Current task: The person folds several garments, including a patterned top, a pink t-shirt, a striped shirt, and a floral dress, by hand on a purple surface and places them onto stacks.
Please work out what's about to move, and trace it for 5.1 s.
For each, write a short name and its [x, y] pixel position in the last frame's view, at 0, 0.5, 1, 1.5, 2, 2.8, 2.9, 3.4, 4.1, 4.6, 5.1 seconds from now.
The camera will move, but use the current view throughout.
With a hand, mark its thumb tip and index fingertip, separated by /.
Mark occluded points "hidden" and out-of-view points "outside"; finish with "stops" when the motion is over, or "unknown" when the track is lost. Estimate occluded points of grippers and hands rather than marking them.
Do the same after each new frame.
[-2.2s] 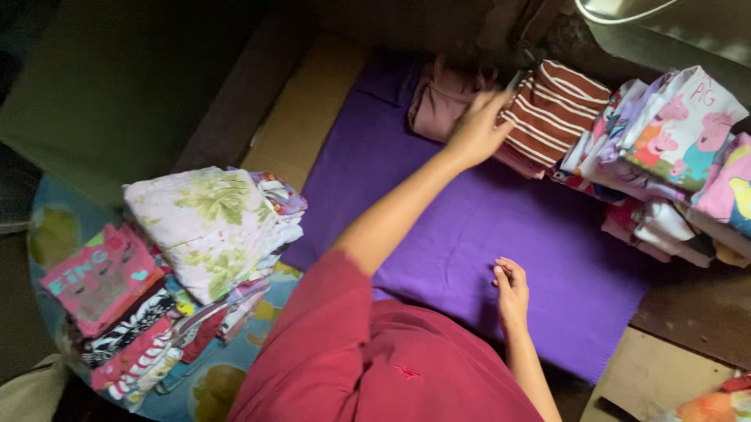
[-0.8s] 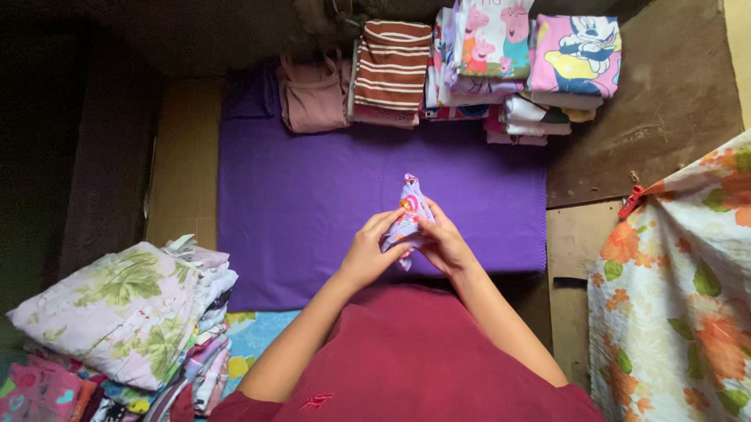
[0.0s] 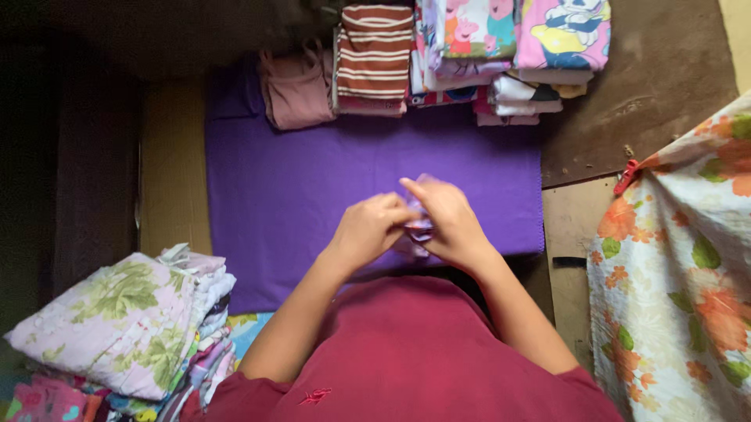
lavender patterned camisole top: [415, 219] [390, 207] [438, 207] [382, 239] [417, 254] [405, 190] [401, 189] [401, 185] [399, 195] stops
left hand: [402, 223]/[410, 212] [396, 246]/[373, 222] [315, 230]/[325, 222] [370, 257]/[371, 232] [257, 271]/[265, 266] [373, 261]/[376, 254] [373, 258]/[373, 252] [347, 240]/[349, 234] [324, 220]/[322, 217] [324, 236]/[318, 234] [338, 229]/[334, 218]
right hand: [415, 228]/[410, 188] [399, 214]/[397, 193] [500, 205]/[511, 181] [423, 226]/[414, 215] [642, 289]/[642, 269] [399, 246]/[401, 231] [385, 268]/[385, 242] [474, 232]/[469, 224] [479, 214]/[478, 211] [466, 217]/[477, 207] [465, 223]/[486, 209]

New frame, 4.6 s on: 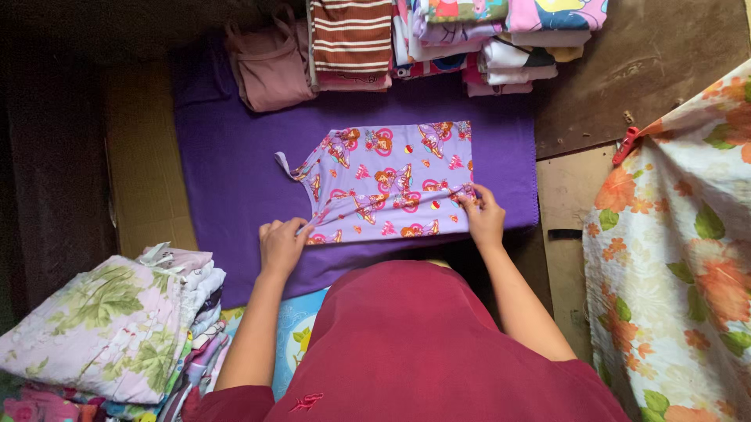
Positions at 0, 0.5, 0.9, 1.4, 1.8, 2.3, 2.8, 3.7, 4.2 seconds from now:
lavender patterned camisole top: [390, 184] [387, 187] [388, 186] [388, 187] [386, 185] [390, 198] [382, 211] [384, 195] [399, 196]
left hand: [312, 228]/[306, 225] [327, 221]/[322, 210] [334, 204]/[330, 198] [351, 229]/[337, 200] [312, 168]/[293, 144] [331, 176]/[330, 169] [311, 215]/[316, 202] [296, 245]/[306, 243] [330, 247]/[321, 231]
right hand: [462, 197]/[473, 186] [462, 205]/[483, 189] [452, 195]/[460, 193] [422, 216]/[425, 193] [460, 160]/[458, 138] [465, 173]/[463, 167] [456, 210]/[467, 192] [372, 173]/[358, 157] [323, 216]/[307, 205]

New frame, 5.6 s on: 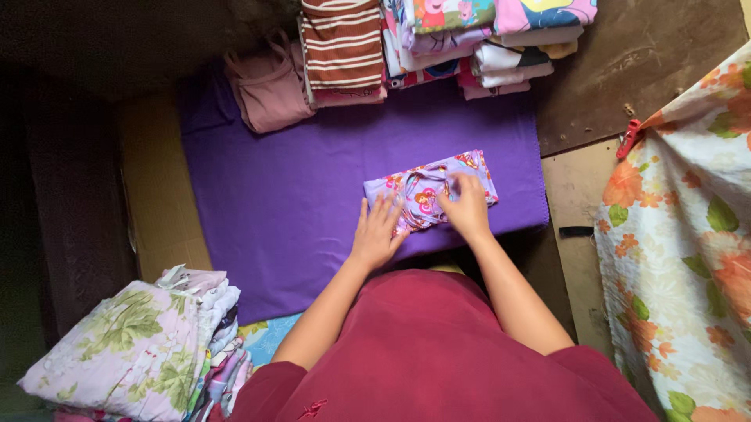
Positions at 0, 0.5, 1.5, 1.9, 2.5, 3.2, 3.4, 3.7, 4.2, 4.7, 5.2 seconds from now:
lavender patterned camisole top: [429, 193] [430, 193] [463, 202] [455, 207] [380, 206] [268, 75] stops
pale floral dress: [117, 352] [117, 352] [117, 352] [117, 352] [117, 352] [117, 352] [117, 352] [117, 352] [109, 361] [323, 150] [410, 180]
left hand: [407, 232]/[400, 200] [387, 222]/[372, 218] [430, 192]/[427, 193] [430, 204]/[413, 204] [369, 204]/[375, 191] [257, 91]/[250, 80] [260, 88]/[231, 73] [218, 186]/[204, 174] [104, 308]/[119, 305] [296, 191]/[291, 186] [303, 232]/[295, 224]
right hand: [441, 197]/[449, 180] [455, 199]/[450, 190] [487, 205]/[483, 196] [474, 216]/[466, 219] [405, 195]/[398, 202] [406, 178]/[403, 195] [400, 185]/[398, 199] [394, 195]/[393, 209] [395, 199]/[394, 209] [380, 180]/[364, 165] [478, 189]/[473, 182]

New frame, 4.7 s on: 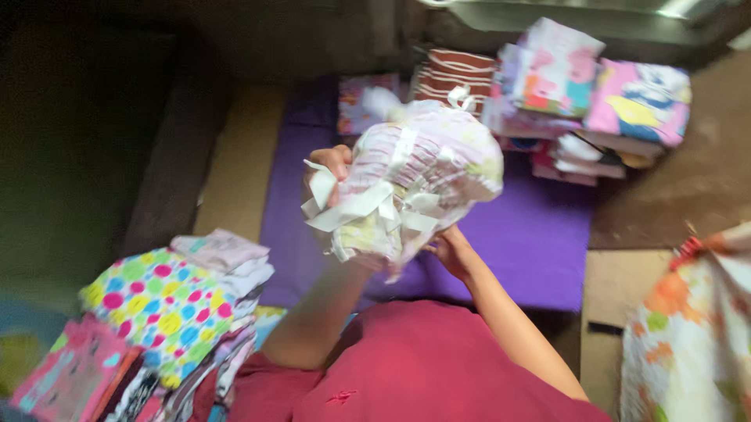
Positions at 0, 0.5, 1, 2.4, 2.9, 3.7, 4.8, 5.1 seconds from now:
pale floral dress: [411, 182] [456, 235] [457, 228] [459, 234] [485, 339] [440, 239] [440, 216] [436, 223]
left hand: [392, 208]/[388, 203] [343, 246]/[339, 236] [423, 208]/[424, 190] [368, 258]/[370, 244] [224, 342]/[251, 331] [339, 200]/[345, 207] [313, 238]/[305, 242] [313, 245]/[309, 245]
right hand: [444, 225]/[428, 206] [519, 265]/[514, 258] [514, 244]/[519, 243] [493, 276]/[494, 255] [739, 366]/[735, 332] [566, 225]/[542, 230] [549, 258]/[553, 262] [549, 279]/[559, 284]

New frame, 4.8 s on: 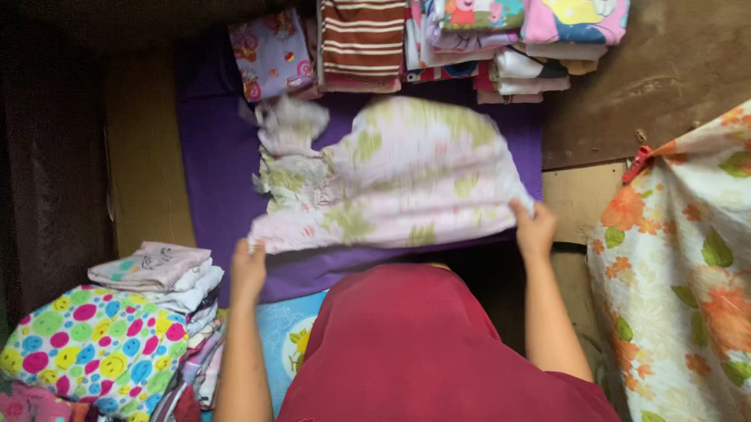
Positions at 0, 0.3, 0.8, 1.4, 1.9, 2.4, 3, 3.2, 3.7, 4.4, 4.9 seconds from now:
pale floral dress: [393, 182] [391, 189] [384, 188] [389, 194] [398, 184] [395, 184] [394, 198] [392, 194] [396, 217] [395, 221] [391, 221]
left hand: [261, 242]/[255, 247] [264, 251]/[261, 250] [339, 243]/[331, 216] [290, 184]/[272, 174] [273, 193]/[270, 190] [269, 225]/[278, 222] [294, 165]/[288, 161] [273, 157]/[274, 155] [281, 259]/[279, 251] [283, 223]/[265, 221] [278, 246]/[279, 234]
right hand: [512, 202]/[517, 204] [516, 222]/[527, 223] [484, 190]/[487, 181] [412, 147]/[406, 126] [345, 186]/[346, 173] [332, 241]/[322, 232] [410, 149]/[401, 131] [475, 125]/[476, 116] [517, 234]/[502, 221] [464, 176]/[470, 164] [343, 249]/[337, 221]

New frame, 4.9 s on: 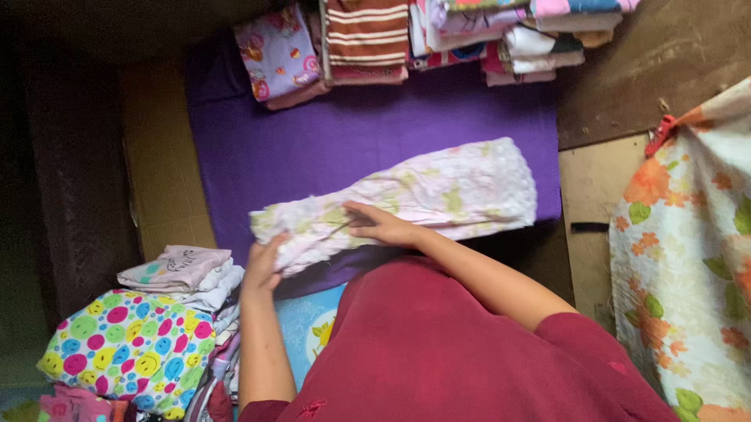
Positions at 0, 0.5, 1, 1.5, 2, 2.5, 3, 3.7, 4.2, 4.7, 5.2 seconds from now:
pale floral dress: [399, 205] [428, 200] [427, 199] [452, 183] [462, 195] [435, 194] [274, 71] [266, 44] [284, 42] stops
pale pink t-shirt: [176, 268] [176, 268] [176, 268] [176, 268] [176, 268] [176, 268] [176, 268] [154, 263] [254, 180] [399, 195] [410, 211]
left hand: [287, 236]/[287, 225] [358, 228]/[346, 208] [356, 223]/[352, 217] [471, 239]/[481, 211] [468, 216]/[474, 184] [422, 191]/[433, 180] [227, 55]/[230, 62] [208, 256]/[191, 239] [196, 187]/[209, 185] [369, 186]/[369, 171] [420, 209]/[418, 208]
right hand: [352, 236]/[344, 208] [415, 201]/[400, 203] [417, 215]/[422, 186] [477, 201]/[460, 190] [512, 220]/[524, 213] [478, 183]/[472, 170] [300, 53]/[308, 4] [263, 104]/[247, 61] [303, 207]/[287, 169] [416, 198]/[402, 178] [437, 255]/[423, 190]

